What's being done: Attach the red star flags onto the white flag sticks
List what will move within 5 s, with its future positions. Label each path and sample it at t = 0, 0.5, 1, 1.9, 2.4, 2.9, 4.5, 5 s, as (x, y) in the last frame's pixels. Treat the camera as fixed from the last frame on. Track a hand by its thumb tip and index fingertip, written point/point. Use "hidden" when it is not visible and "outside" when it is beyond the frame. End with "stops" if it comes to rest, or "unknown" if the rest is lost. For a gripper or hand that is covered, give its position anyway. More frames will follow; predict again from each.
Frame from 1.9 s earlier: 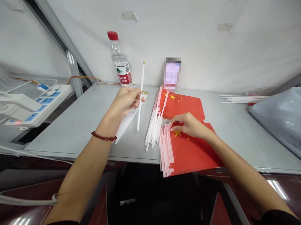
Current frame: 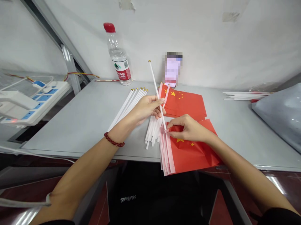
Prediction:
white gold-tipped flag stick: (158, 96) (158, 96) (158, 96) (156, 89) (161, 114) (170, 142) (155, 114) (155, 114)
red star flag: (193, 148) (193, 148) (193, 148) (194, 148) (195, 153) (194, 148) (183, 104) (183, 104)
left hand: (167, 99)/(163, 106) (166, 99)/(161, 106) (166, 99)/(161, 106) (167, 98)/(163, 105) (160, 94)/(159, 86) (168, 103)/(167, 93) (153, 98)/(142, 105) (142, 105)/(139, 105)
right hand: (169, 134)/(169, 137) (170, 133)/(171, 136) (171, 133)/(171, 136) (168, 128)/(173, 135) (168, 134)/(175, 139) (169, 124)/(175, 131) unknown

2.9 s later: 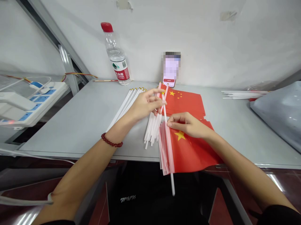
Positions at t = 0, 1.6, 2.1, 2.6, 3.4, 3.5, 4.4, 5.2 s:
white gold-tipped flag stick: (168, 141) (154, 114) (154, 114) (154, 114) hidden hidden hidden hidden
red star flag: (193, 148) (182, 103) stops
left hand: (166, 103)/(166, 93) (152, 98)/(141, 105) (140, 105)/(138, 105) (139, 109)/(138, 109) (143, 86)/(138, 88) (143, 85)/(139, 88) (150, 86)/(152, 94) (154, 88)/(154, 97)

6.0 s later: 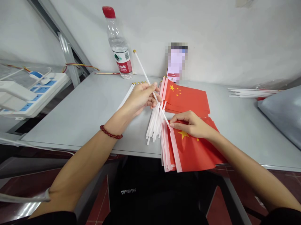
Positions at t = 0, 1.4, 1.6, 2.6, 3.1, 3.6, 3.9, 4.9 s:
white gold-tipped flag stick: (152, 90) (172, 146) (169, 132) (157, 110) (157, 110) (157, 110) (157, 110) hidden
red star flag: (198, 147) (193, 129) (192, 122) (186, 99) stops
white gold-tipped flag stick: hidden hidden hidden hidden hidden (135, 110) (140, 112) (158, 93)
red star flag: hidden (196, 152) (196, 152) (197, 144) (197, 143) (197, 144) (198, 144) (198, 147)
left hand: (159, 82)/(159, 92) (177, 112)/(179, 103) (179, 118)/(174, 126) (142, 95)/(140, 99) (139, 103)/(137, 103) (139, 104)/(136, 104) (146, 103)/(139, 103) (162, 89)/(159, 94)
right hand: (171, 125)/(175, 131) (186, 99)/(186, 106) (196, 91)/(194, 98) (171, 131)/(178, 123) (172, 129)/(175, 124) (173, 123)/(176, 126) (170, 128)/(173, 127) (172, 134)/(170, 136)

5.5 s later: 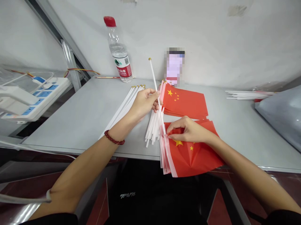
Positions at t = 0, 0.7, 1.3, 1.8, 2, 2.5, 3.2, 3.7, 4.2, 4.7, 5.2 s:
white gold-tipped flag stick: (158, 96) (157, 93) (157, 99) (157, 94) (157, 89) (162, 122) (161, 140) (162, 107) (155, 112) stops
red star flag: (196, 151) (196, 149) (196, 150) (194, 150) (194, 148) (195, 154) (180, 126) (195, 101) (184, 102) stops
left hand: (160, 93)/(159, 96) (162, 91)/(159, 95) (161, 93)/(157, 97) (164, 91)/(157, 95) (165, 91)/(158, 96) (158, 90)/(157, 78) (178, 115)/(180, 110) (166, 105)/(160, 113) (161, 104)/(151, 109) (137, 104)/(133, 104) (143, 92)/(139, 96)
right hand: (170, 138)/(168, 139) (169, 136)/(169, 139) (169, 136)/(169, 139) (169, 132)/(171, 137) (169, 128)/(171, 133) (168, 135)/(172, 140) (184, 103)/(184, 109) (209, 90)/(210, 88) (170, 136)/(172, 126) (172, 133)/(174, 126) (176, 126)/(171, 126)

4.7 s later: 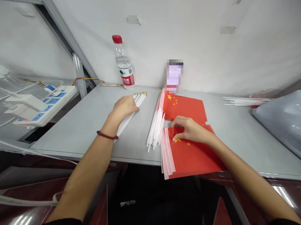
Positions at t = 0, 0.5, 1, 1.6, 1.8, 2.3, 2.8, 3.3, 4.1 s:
white gold-tipped flag stick: hidden (142, 109) (151, 102) (154, 101) (153, 101) (153, 99) (155, 97) (167, 117) (168, 140)
red star flag: (195, 150) (195, 147) (195, 149) (195, 149) (195, 150) (196, 151) (196, 151) (198, 156) (192, 164)
left hand: (139, 110)/(135, 110) (146, 99)/(142, 103) (151, 91)/(149, 94) (157, 95)/(155, 101) (157, 95)/(155, 101) (157, 94)/(155, 100) (161, 96)/(157, 102) (159, 96)/(157, 94) (151, 91)/(149, 86)
right hand: (173, 138)/(175, 131) (177, 132)/(172, 131) (170, 134)/(171, 136) (170, 136)/(172, 139) (170, 136)/(171, 138) (169, 136)/(172, 138) (170, 132)/(176, 138) (170, 135)/(179, 140) (171, 145)/(176, 149)

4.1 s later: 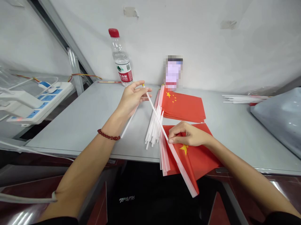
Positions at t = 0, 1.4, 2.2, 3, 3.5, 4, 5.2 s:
white gold-tipped flag stick: (166, 137) (180, 157) (158, 116) (164, 117) stops
red star flag: (190, 161) (193, 138) (183, 106) (187, 107) stops
white gold-tipped flag stick: hidden hidden hidden (133, 114) (139, 114) (145, 88) (156, 100)
red star flag: hidden (193, 160) (193, 160) (191, 149) (191, 149) (198, 155) (193, 153)
left hand: (149, 88)/(147, 83) (176, 123)/(182, 109) (160, 107)/(148, 111) (139, 111)/(135, 110) (142, 110)/(137, 111) (146, 92)/(142, 95) (161, 96)/(157, 98)
right hand: (169, 143)/(174, 146) (178, 109)/(181, 117) (181, 111)/(183, 106) (167, 136)/(168, 129) (168, 134)/(173, 135) (177, 136)/(179, 137) (169, 137)/(169, 140)

